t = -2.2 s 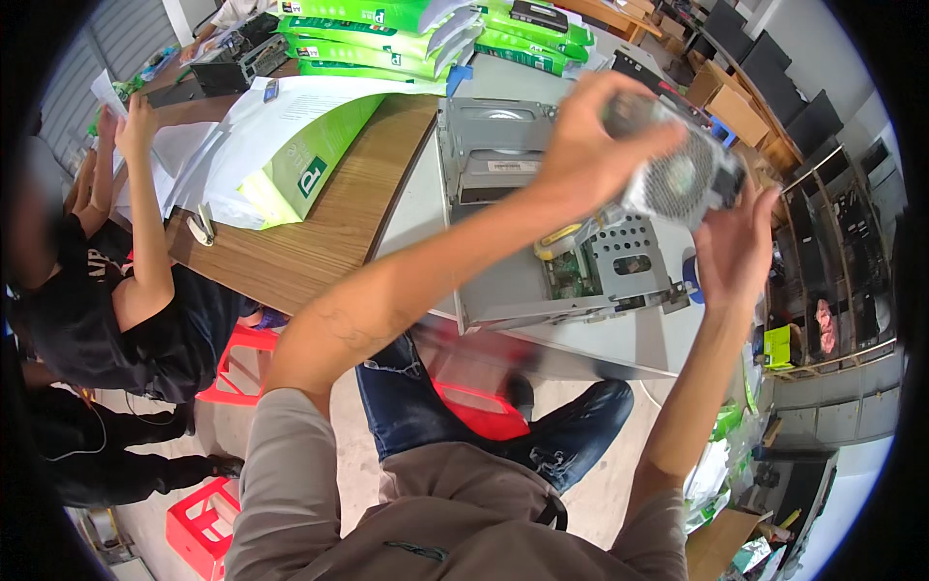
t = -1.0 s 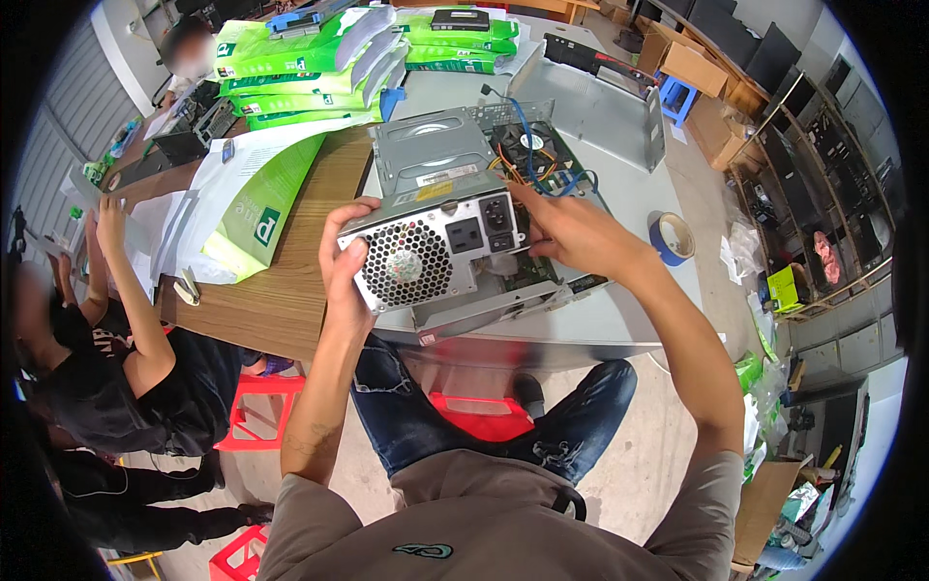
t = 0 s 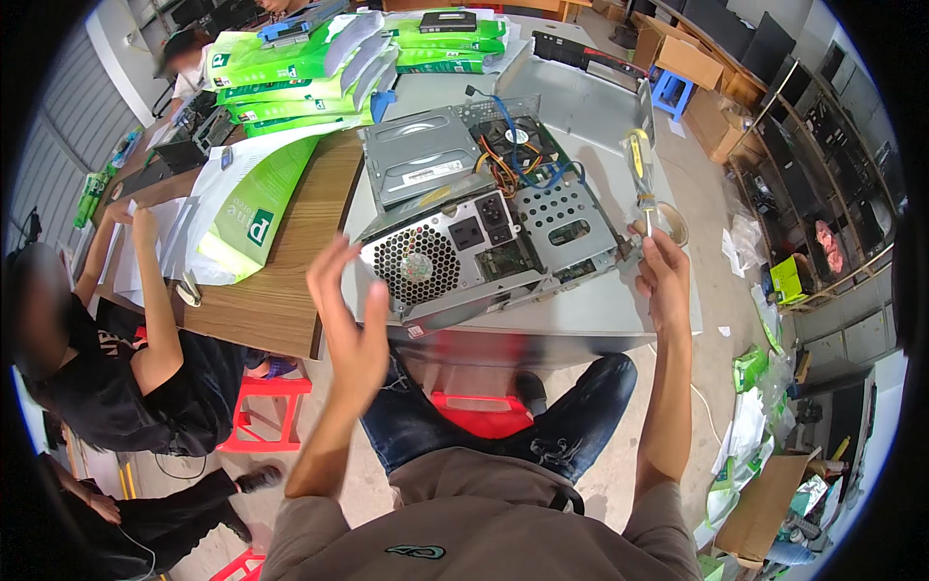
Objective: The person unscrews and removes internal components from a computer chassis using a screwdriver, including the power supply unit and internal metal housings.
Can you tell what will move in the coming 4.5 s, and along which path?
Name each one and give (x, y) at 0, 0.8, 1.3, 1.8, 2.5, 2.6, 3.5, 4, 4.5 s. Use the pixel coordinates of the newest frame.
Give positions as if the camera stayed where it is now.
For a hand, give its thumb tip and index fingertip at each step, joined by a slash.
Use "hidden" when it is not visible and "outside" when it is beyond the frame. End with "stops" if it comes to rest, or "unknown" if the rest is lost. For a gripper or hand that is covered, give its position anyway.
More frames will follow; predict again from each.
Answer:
grey power supply unit: (440, 244) (354, 199) (368, 189) (451, 139) (468, 135) stops
open metal computer chassis: (489, 215) (452, 251) (458, 249) (461, 250) (461, 254) stops
yellow-capped screwdriver in plastic wrap: (640, 174) (458, 356) (639, 178) (607, 338) (742, 326) (729, 239) (582, 219) (557, 219) (548, 221)
metal optical drive cage: (421, 154) (453, 151) (467, 149) (546, 204) (528, 222) stops
left hand: (381, 281)/(360, 245) (273, 200)/(298, 180) (297, 259)/(330, 240) (352, 129)/(375, 140) (487, 369)/(482, 349) (494, 350)/(488, 330) (622, 138)/(626, 104) (667, 30)/(691, 45) (675, 40)/(700, 36)
right hand: (648, 237)/(634, 229) (484, 447)/(477, 406) (629, 237)/(627, 217) (564, 416)/(577, 376) (691, 326)/(682, 306) (675, 245)/(672, 219) (566, 227)/(565, 203) (547, 241)/(535, 218) (547, 241)/(534, 233)

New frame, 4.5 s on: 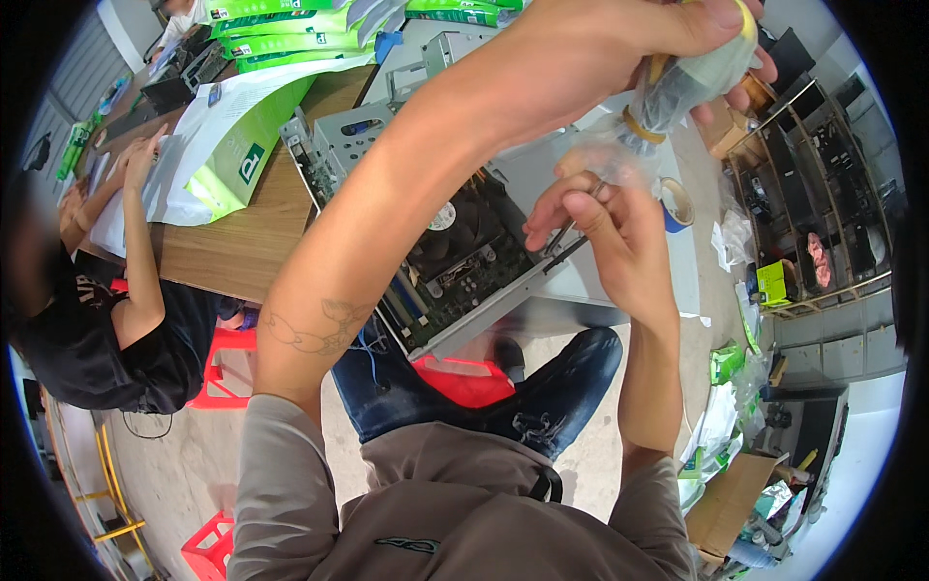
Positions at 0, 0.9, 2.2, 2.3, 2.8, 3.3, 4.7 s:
yellow-capped screwdriver in plastic wrap: (643, 128) (643, 132) (625, 139) (614, 131) (642, 94) (658, 150) (662, 147)
left hand: (760, 1)/(761, 14) (769, 4)/(770, 33) (804, 98)/(731, 18) (795, 85)/(714, 23) (806, 125)/(750, 8) (821, 111)/(809, 59) (809, 139)/(778, 23)
right hand: (569, 190)/(555, 179) (572, 192)/(556, 166) (553, 222)/(559, 197) (555, 216)/(556, 197) (551, 221)/(547, 192) (559, 223)/(549, 202) (571, 206)/(563, 197)

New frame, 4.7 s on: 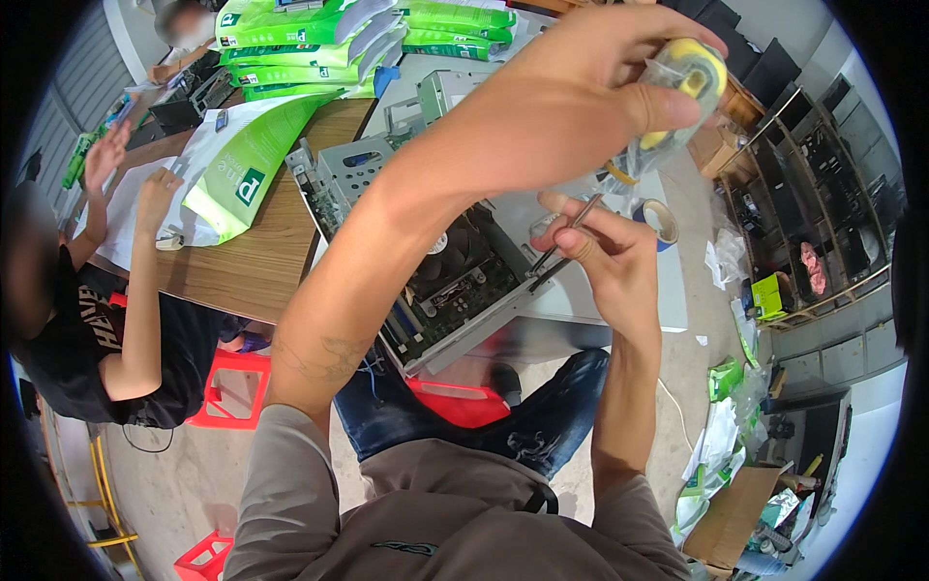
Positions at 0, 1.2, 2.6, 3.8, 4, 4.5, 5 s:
yellow-capped screwdriver in plastic wrap: (627, 167) (626, 178) (626, 165) (618, 169) (606, 181) (601, 182) (604, 194)
left hand: (755, 141)/(728, 36) (564, 264)/(562, 251) (564, 258)/(550, 245) (555, 252)/(566, 245) (547, 259)/(557, 249) (548, 259)/(557, 254) (551, 258)/(567, 263)
right hand: (552, 228)/(545, 221) (667, 87)/(670, 55) (657, 126)/(646, 99) (610, 120)/(631, 94) (611, 125)/(624, 94) (610, 138)/(626, 106) (611, 128)/(622, 98)

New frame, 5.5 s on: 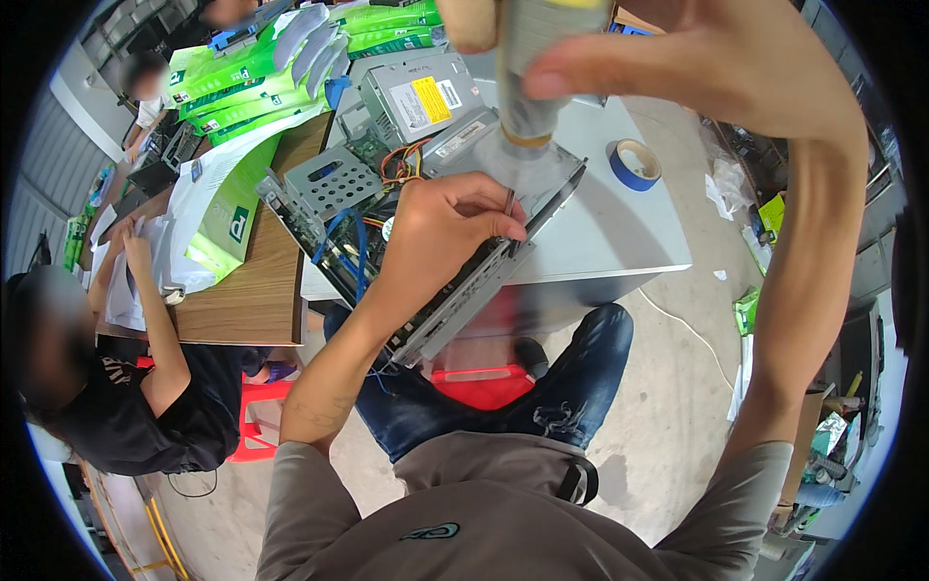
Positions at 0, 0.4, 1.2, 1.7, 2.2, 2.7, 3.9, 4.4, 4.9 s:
yellow-capped screwdriver in plastic wrap: (527, 131) (534, 139) (525, 132) (574, 133) (708, 284) (639, 344) (643, 285) (657, 291) (651, 279)
left hand: (514, 226)/(517, 216) (518, 229)/(527, 220) (494, 241)/(505, 234) (486, 243)/(493, 229) (590, 161)/(592, 151) (638, 165)/(637, 159) (470, 217)/(524, 176) (470, 228)/(529, 174) (494, 211)/(534, 172)
right hand: (497, 63)/(519, 33) (487, 83)/(516, 42) (513, 122)/(502, 31) (601, 56)/outside (764, 294)/(767, 271) (679, 355)/(676, 349) (691, 312)/(690, 301) (702, 320)/(701, 306) (697, 305)/(692, 294)

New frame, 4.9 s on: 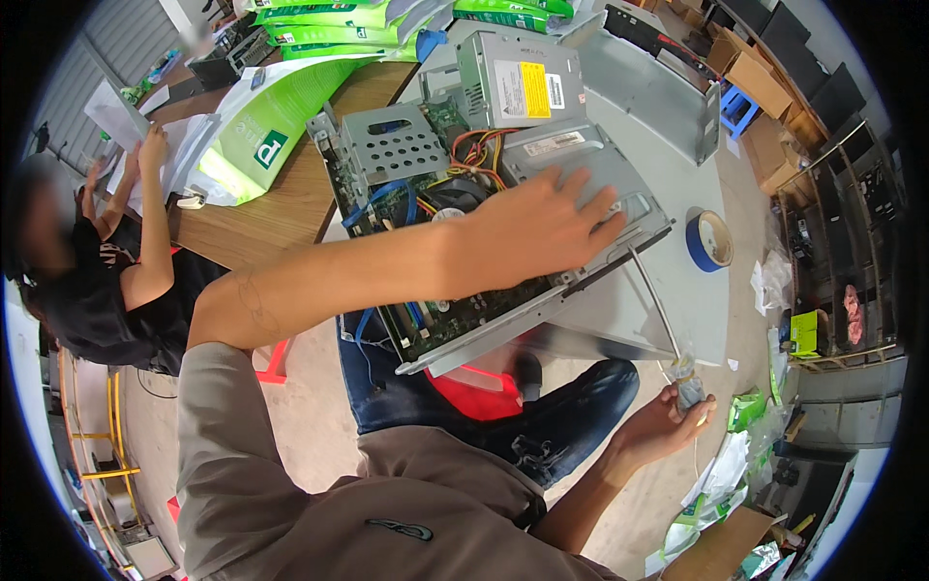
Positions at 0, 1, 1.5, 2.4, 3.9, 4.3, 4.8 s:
yellow-capped screwdriver in plastic wrap: (679, 363) (645, 411) (578, 415) (567, 421) (639, 299) (654, 292) (667, 302)
metal optical drive cage: (588, 189) (596, 206) (603, 221) (611, 220) (594, 194) (597, 192) (634, 153)
left hand: (557, 237)/(615, 213) (532, 233)/(626, 213) (541, 219)/(633, 213) (554, 228)/(638, 198) (512, 126)/(518, 121) (492, 119)/(512, 112) (510, 131)/(525, 89)
right hand: (710, 410)/(710, 395) (691, 440)/(698, 424) (503, 394)/(500, 360) (464, 358)/(467, 342) (621, 277)/(632, 218) (628, 268)/(649, 208) (661, 236)/(703, 186)

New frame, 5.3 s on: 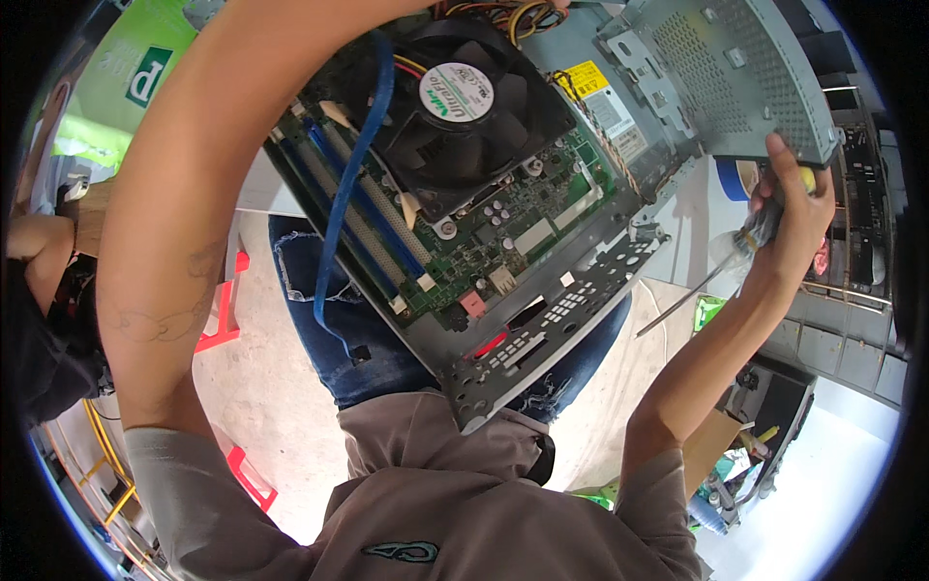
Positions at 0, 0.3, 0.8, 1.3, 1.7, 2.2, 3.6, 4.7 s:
open metal computer chassis: (479, 160) (479, 160) (479, 160) (506, 112) (484, 105) (441, 120) stops
yellow-capped screwdriver in plastic wrap: (743, 250) (756, 227) (761, 240) (739, 297) (637, 358) (639, 350) (670, 354) (672, 355)
metal optical drive cage: (733, 80) (733, 93) (748, 128) (753, 116) (758, 134) (734, 124) stops
left hand: outside (564, 4)/outside outside (613, 261)/(635, 221) (555, 268)/(579, 235) (547, 298)/(617, 246) (648, 200)/(658, 178) (649, 201)/(656, 182)
right hand: (767, 136)/(779, 134) (779, 121)/(783, 125) (819, 149)/(818, 146) (773, 350)/(782, 349) (638, 407)/(636, 359) (655, 406)/(636, 344) (660, 406)/(683, 344) (696, 386)/(667, 331)

